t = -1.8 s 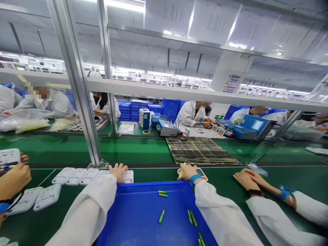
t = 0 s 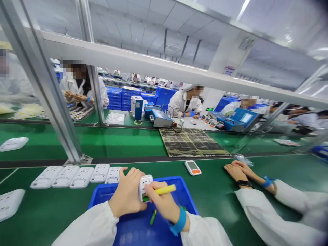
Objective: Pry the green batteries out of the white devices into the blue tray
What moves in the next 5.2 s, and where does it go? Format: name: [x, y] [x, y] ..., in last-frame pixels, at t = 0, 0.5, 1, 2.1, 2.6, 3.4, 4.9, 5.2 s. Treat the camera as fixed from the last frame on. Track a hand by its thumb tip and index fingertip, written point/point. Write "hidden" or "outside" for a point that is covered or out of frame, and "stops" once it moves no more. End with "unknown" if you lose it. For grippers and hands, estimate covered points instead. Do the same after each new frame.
yellow pry tool: [163, 190] [150, 206] [142, 199] [179, 175] [175, 181] [180, 184] [181, 159] [186, 161]
white device: [146, 188] [150, 186] [150, 188] [146, 182] [145, 181] [147, 183] [128, 171] [128, 170]
white device: [193, 167] [193, 167] [193, 167] [193, 167] [193, 167] [193, 167] [196, 167] [187, 157]
green battery: [146, 199] hidden hidden [149, 190] [148, 189] [151, 191] hidden hidden
left hand: [142, 200]/[146, 182] [144, 198]/[150, 187] [145, 203]/[149, 191] [144, 191]/[143, 172] [143, 190]/[142, 171] [145, 194]/[144, 174] [121, 175]/[127, 166] [130, 167]/[135, 150]
right hand: [146, 184]/[150, 200] [143, 197]/[148, 208] [145, 198]/[148, 201] [165, 170]/[165, 180] [161, 174]/[165, 184] [163, 177]/[168, 189] [178, 157]/[181, 157] [182, 161]/[188, 157]

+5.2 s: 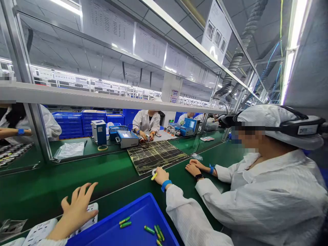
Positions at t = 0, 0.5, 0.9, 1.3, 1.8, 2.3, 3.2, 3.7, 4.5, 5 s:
yellow pry tool: [154, 176] [129, 197] [134, 207] [133, 207] [121, 238] [142, 203] [140, 198] [143, 194] [140, 195] [137, 198]
white device: [156, 172] [110, 219] [110, 228] [109, 229] [110, 231] [107, 226] [108, 225] [101, 199] [97, 213] [86, 220]
green battery: hidden [114, 231] [117, 241] [116, 243] [115, 241] [114, 239] [116, 234] [103, 239] stops
left hand: [92, 209]/[98, 184] [111, 234]/[105, 207] outside/[111, 215] outside/[110, 218] [108, 245]/[111, 227] [105, 242]/[105, 212] [109, 241]/[105, 214] [107, 208]/[99, 191] [93, 225]/[99, 207] [72, 234]/[85, 211]
right hand: [150, 178]/[155, 172] [115, 196]/[106, 212] [115, 210]/[122, 218] [113, 214]/[123, 221] [112, 234]/[118, 238] [125, 204]/[133, 213] [126, 201]/[132, 208] [133, 193]/[139, 201] [132, 196]/[135, 201] [129, 200]/[133, 205]

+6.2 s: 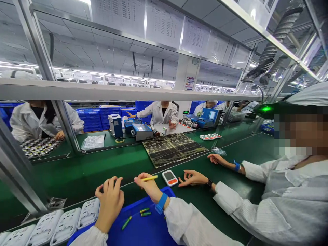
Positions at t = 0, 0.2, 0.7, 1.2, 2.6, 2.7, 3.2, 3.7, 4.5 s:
yellow pry tool: [149, 178] [151, 173] [152, 177] [153, 182] [145, 215] [142, 212] [159, 189] stops
white device: [170, 178] [170, 179] [149, 174] [130, 192] [136, 208] [133, 208] [128, 201] stops
green battery: hidden hidden hidden [135, 198] [136, 216] [136, 218] [133, 208] stops
left hand: [117, 189]/[122, 179] [116, 188]/[121, 179] [131, 196]/[128, 178] [133, 204]/[128, 183] [137, 223]/[139, 203] [134, 222]/[135, 199] [130, 217]/[128, 190] stops
right hand: [136, 176]/[140, 180] [149, 170]/[149, 171] [149, 169]/[149, 173] [144, 174]/[138, 184] [139, 211]/[143, 217] [142, 206]/[147, 210] [145, 191]/[154, 197] stops

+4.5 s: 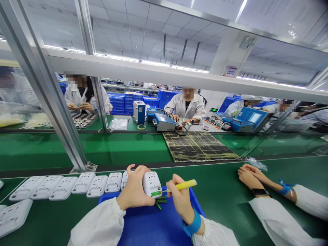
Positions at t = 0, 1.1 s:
yellow pry tool: [182, 185] [177, 179]
green battery: [156, 193] [170, 219]
left hand: [151, 199]/[151, 175] [152, 192]/[157, 172]
right hand: [168, 182]/[176, 190] [167, 180]/[173, 183]

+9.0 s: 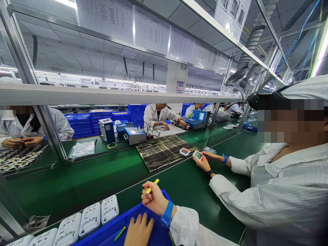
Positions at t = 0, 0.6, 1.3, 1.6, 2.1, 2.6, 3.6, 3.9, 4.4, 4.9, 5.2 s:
left hand: [145, 227]/[152, 220] [145, 228]/[151, 220] [145, 223]/[150, 218] [144, 223]/[151, 220] [143, 225]/[150, 218] [141, 228]/[149, 217] [146, 229]/[154, 224] [147, 230]/[154, 224] [148, 230]/[154, 225] [152, 233]/[159, 230] [151, 232]/[158, 231]

